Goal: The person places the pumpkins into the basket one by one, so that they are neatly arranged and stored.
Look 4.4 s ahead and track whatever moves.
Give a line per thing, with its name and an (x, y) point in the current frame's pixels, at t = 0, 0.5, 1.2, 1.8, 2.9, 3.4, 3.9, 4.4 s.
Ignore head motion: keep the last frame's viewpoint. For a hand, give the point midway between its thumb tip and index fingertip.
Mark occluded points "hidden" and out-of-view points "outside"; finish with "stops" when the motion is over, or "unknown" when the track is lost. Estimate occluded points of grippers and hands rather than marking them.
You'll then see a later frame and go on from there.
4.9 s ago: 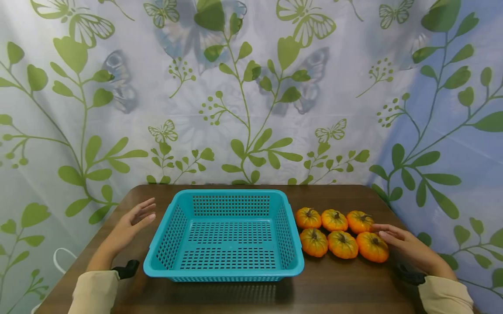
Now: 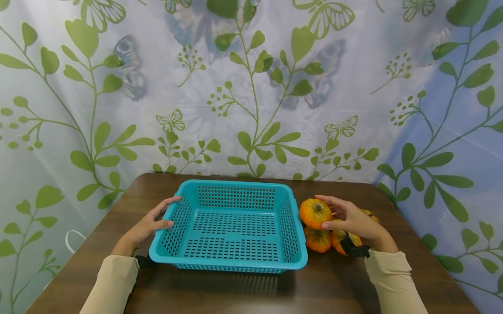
small orange pumpkin: (315, 214) (306, 210) (283, 201) (267, 200) (244, 202) (230, 201) (217, 207) (211, 210)
right hand: (323, 210) (312, 206) (291, 197) (274, 196) (250, 198) (236, 197) (223, 202) (218, 206)

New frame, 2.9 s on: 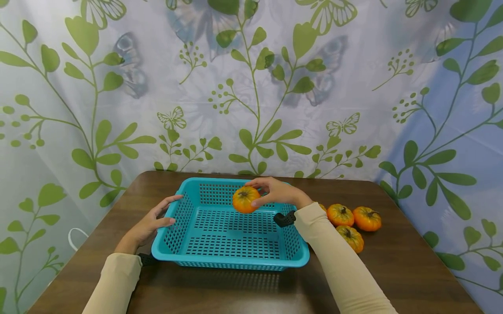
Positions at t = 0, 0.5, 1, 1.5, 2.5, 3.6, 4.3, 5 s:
small orange pumpkin: (246, 200) (232, 198) (219, 205) (213, 208) (206, 212) stops
right hand: (252, 196) (238, 194) (225, 200) (219, 204) (211, 209) (212, 198) (209, 196) (224, 192)

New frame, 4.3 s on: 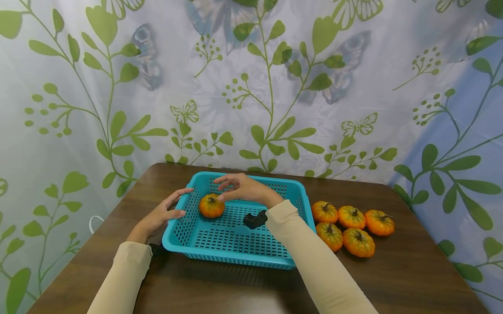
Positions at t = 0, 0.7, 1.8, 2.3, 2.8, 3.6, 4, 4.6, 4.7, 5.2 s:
right hand: (220, 191) (235, 188) (276, 185) (293, 188) (309, 190) (333, 201) (345, 210) (360, 222) (361, 224) (369, 229)

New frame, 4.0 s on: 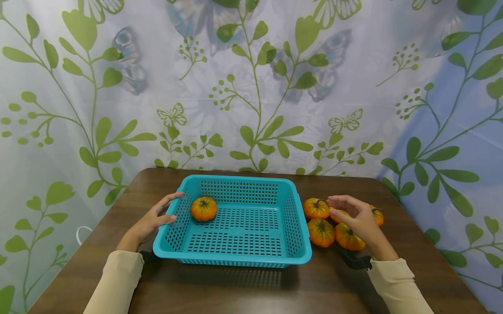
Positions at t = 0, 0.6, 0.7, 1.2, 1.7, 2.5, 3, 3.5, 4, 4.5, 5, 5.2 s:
small orange pumpkin: (349, 236) (349, 236) (349, 236) (349, 236) (349, 236) (351, 236) (353, 235) (353, 231) (348, 219) (344, 215) (338, 213) (333, 210)
right hand: (335, 205) (350, 216) (351, 218) (359, 222) (358, 232) (357, 234) (359, 232) (360, 228) (357, 217) (353, 214) (347, 210) (343, 208)

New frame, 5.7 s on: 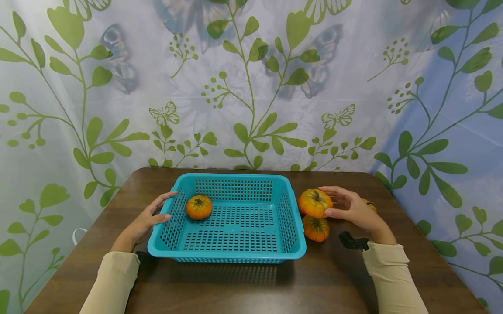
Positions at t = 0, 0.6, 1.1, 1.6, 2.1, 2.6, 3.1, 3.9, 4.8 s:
small orange pumpkin: (316, 203) (304, 201) (293, 203) (285, 202) (273, 200) (260, 198) (246, 201) (233, 198) (227, 201)
right hand: (326, 200) (314, 197) (302, 199) (292, 198) (281, 195) (267, 196) (252, 198) (239, 193) (232, 197)

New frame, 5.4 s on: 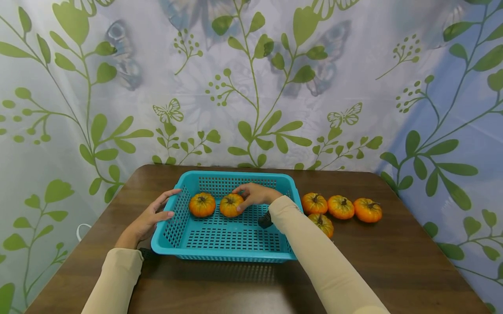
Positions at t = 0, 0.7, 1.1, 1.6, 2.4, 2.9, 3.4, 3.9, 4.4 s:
right hand: (237, 202) (234, 202) (235, 201) (239, 193) (242, 185) (244, 180) (252, 179) (268, 186) (284, 189)

